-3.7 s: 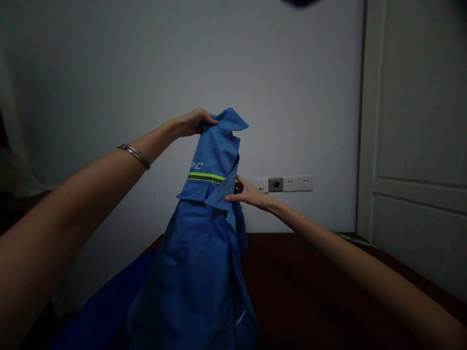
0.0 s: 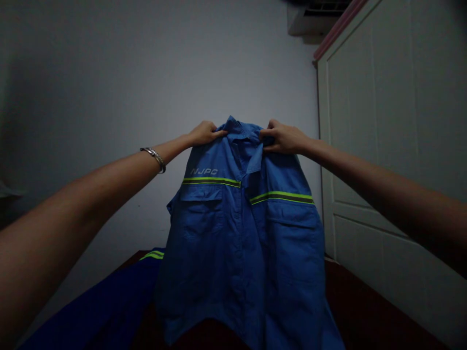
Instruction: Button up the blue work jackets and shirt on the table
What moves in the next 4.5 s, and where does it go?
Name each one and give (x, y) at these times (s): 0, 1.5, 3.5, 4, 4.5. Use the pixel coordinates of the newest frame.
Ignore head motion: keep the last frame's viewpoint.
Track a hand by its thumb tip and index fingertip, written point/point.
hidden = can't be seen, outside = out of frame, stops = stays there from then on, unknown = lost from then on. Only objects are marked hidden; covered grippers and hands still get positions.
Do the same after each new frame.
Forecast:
light blue work shirt: (244, 238) (257, 217) (262, 250) (268, 257) (272, 254)
left hand: (226, 134)/(214, 141) (235, 115)/(219, 119) unknown
right hand: (261, 151)/(260, 141) (272, 109)/(273, 113) (289, 196)/(296, 193) (301, 205)/(300, 205) outside/(309, 325)

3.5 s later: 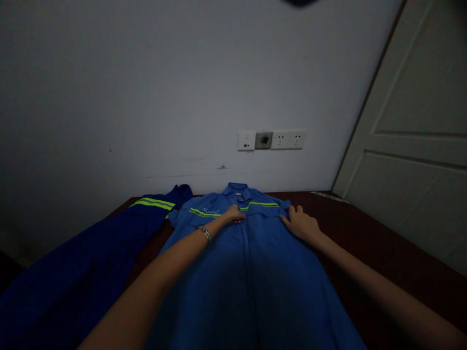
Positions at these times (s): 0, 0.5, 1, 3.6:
light blue work shirt: (247, 258) (251, 264) (253, 272) (231, 240)
right hand: (282, 215)/(290, 211) (292, 225)/(291, 223) outside (212, 236)/(212, 240)

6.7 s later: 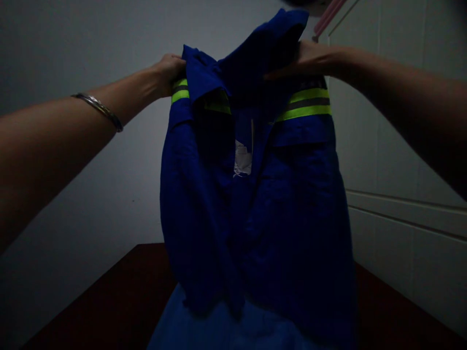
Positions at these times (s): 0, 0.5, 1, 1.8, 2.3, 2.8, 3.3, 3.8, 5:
dark blue work jacket: (255, 194) (242, 187) (228, 172) (218, 192) (227, 207) (246, 239) (256, 262) (294, 295) (243, 238)
left hand: (196, 72)/(198, 68) (213, 56)/(206, 58) (209, 75)/(192, 73) (171, 87)/(167, 89) (183, 125)/(178, 122) (119, 182)/(106, 181) (113, 235)/(101, 233) outside (224, 177)/(220, 184)
right hand: (272, 78)/(270, 62) (280, 65)/(276, 49) unknown

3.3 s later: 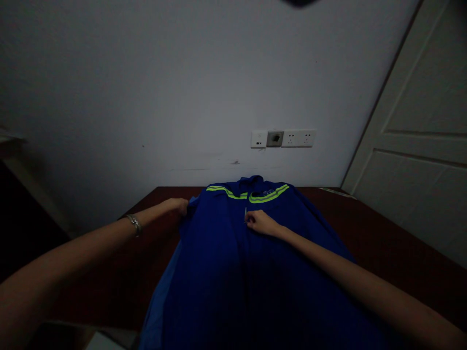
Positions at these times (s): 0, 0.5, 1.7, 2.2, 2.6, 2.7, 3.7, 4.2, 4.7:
dark blue work jacket: (252, 262) (255, 265) (251, 250) (252, 244) (252, 244) (252, 244) (253, 238) (253, 234) (253, 233)
left hand: (192, 216)/(190, 214) (217, 341)/(245, 313) (236, 202)/(235, 206) (240, 201)/(243, 201) (243, 202)/(244, 201) (244, 202)/(244, 201) (244, 203)/(243, 202) (246, 196)/(247, 197) (247, 196)/(249, 195)
right hand: (250, 225)/(246, 223) (244, 238)/(242, 239) (245, 199)/(250, 198) (252, 204)/(252, 204) (255, 204)/(251, 202) (255, 204)/(251, 202) (255, 201)/(250, 200) (254, 197)/(250, 194) (252, 196)/(250, 194)

